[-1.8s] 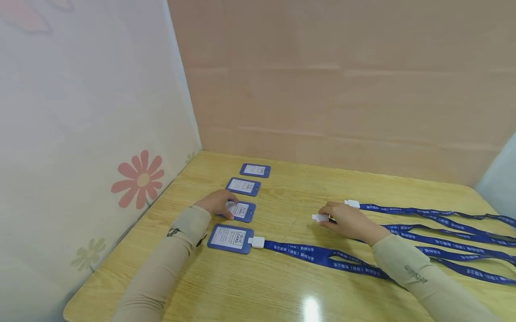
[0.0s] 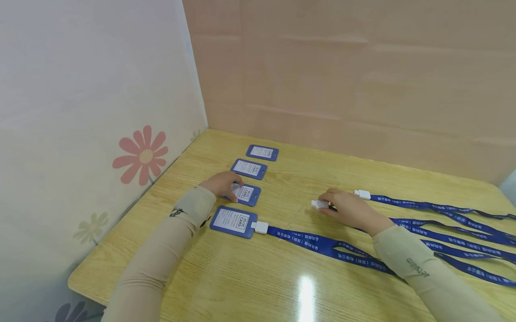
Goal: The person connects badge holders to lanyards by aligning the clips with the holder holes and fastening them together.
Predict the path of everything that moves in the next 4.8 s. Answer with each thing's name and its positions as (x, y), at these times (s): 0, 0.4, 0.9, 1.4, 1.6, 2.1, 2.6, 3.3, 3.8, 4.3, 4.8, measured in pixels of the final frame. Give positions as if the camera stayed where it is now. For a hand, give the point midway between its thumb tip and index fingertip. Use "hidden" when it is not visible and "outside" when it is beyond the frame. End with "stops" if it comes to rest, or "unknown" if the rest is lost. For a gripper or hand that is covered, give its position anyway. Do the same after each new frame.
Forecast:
blue lanyard with white clip: (320, 204) (320, 204) (319, 203) (317, 204) (317, 203) (316, 202) (311, 201) (308, 201) (305, 203) (301, 204) (299, 204)
right hand: (325, 208) (324, 208) (322, 208) (322, 209) (321, 208) (319, 208) (315, 206) (312, 207) (310, 208) (306, 209) (303, 209)

